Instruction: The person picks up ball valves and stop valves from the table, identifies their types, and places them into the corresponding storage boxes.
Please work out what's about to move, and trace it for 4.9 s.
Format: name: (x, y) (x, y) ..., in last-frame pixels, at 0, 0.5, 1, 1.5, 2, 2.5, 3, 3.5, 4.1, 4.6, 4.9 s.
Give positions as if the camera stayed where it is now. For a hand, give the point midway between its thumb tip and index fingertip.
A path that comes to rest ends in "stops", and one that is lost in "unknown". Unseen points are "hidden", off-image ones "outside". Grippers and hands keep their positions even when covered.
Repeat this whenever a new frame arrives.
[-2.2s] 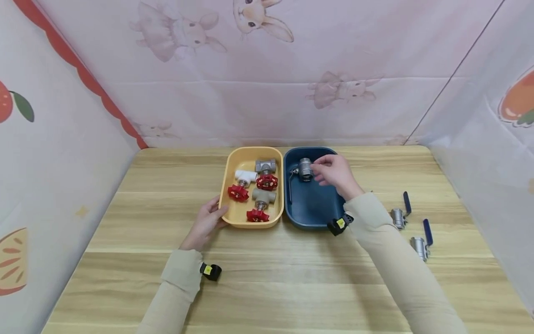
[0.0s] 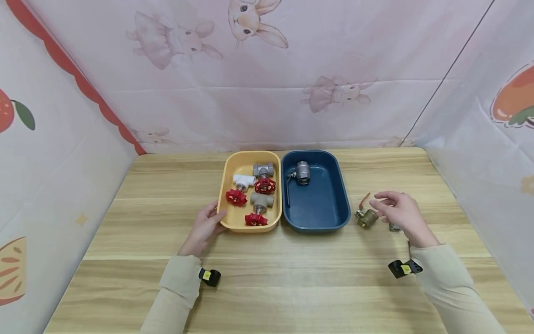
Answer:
brass ball valve with red lever: (366, 217) (366, 217) (367, 217) (367, 216) (367, 215) (366, 216) (370, 212) (375, 208) (372, 205) (369, 202) (363, 203)
right hand: (368, 197) (369, 207) (367, 209) (365, 214) (360, 216) (360, 217) (364, 216) (368, 211) (366, 205) (363, 202) (358, 201)

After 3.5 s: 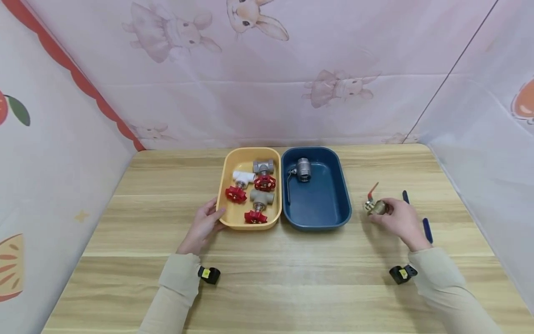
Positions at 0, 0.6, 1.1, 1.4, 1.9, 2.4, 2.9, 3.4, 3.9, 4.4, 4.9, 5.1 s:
brass ball valve with red lever: (376, 207) (374, 203) (370, 200) (364, 199) (354, 195) (346, 191) (336, 189) (326, 190) (317, 191) (314, 190) stops
right hand: (370, 209) (367, 203) (364, 200) (359, 199) (348, 195) (340, 191) (329, 191) (320, 193) (313, 194) (309, 193) stops

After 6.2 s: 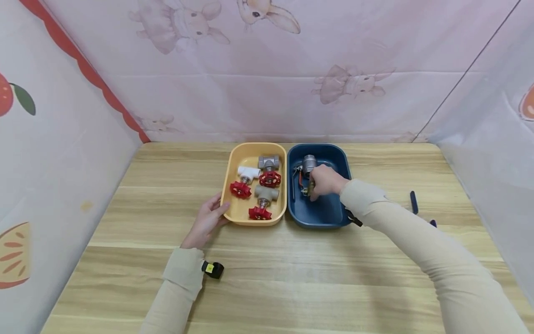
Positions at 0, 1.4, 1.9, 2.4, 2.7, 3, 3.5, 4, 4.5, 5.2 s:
small steel ball valve with blue lever: (414, 202) (414, 202) (414, 202) (414, 202) (414, 202) (414, 202) (414, 202) (414, 202) (414, 202) (406, 223)
right hand: (308, 195) (310, 181) (316, 177) (325, 178) (334, 179) (343, 181) (365, 186) (388, 190) (404, 203) (412, 211)

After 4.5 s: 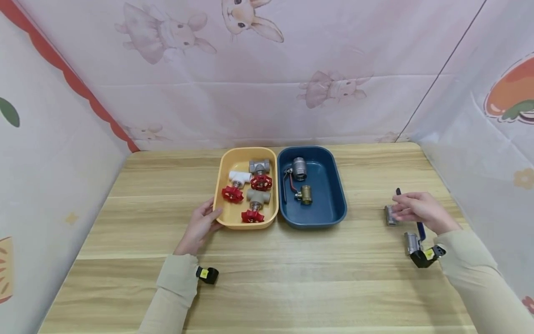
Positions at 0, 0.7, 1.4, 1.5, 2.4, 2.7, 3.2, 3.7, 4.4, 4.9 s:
right hand: (390, 198) (398, 207) (387, 210) (387, 210) (387, 212) (384, 212) (384, 212) (382, 211) (383, 200) (381, 194)

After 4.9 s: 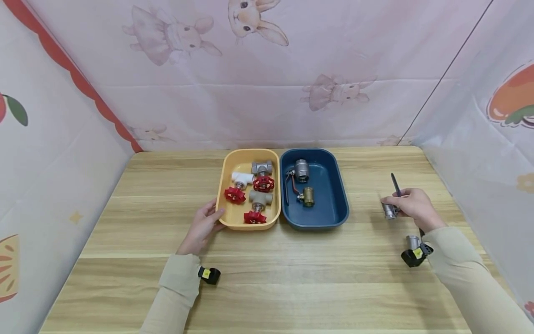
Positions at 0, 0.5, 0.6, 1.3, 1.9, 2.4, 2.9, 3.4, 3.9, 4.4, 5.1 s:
small steel ball valve with blue lever: (390, 210) (386, 205) (384, 204) (363, 196) (350, 186) (339, 182) (329, 178) (323, 180) (321, 184) (318, 189) (317, 190)
right hand: (382, 198) (377, 193) (375, 191) (355, 184) (342, 175) (330, 172) (321, 169) (315, 171) (314, 176) (312, 182) (314, 183)

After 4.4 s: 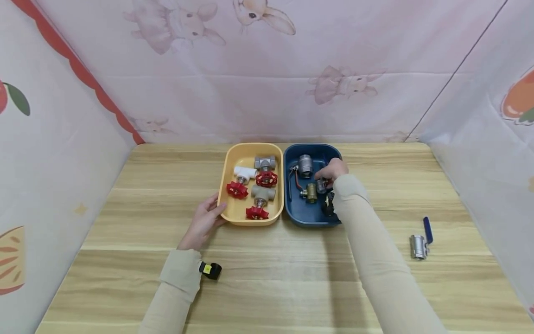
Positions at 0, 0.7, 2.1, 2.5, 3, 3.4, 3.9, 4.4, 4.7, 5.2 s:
right hand: (315, 177) (317, 178) (320, 171) (323, 167) (329, 165) (339, 169) (350, 176) (365, 186) (375, 191) (389, 199)

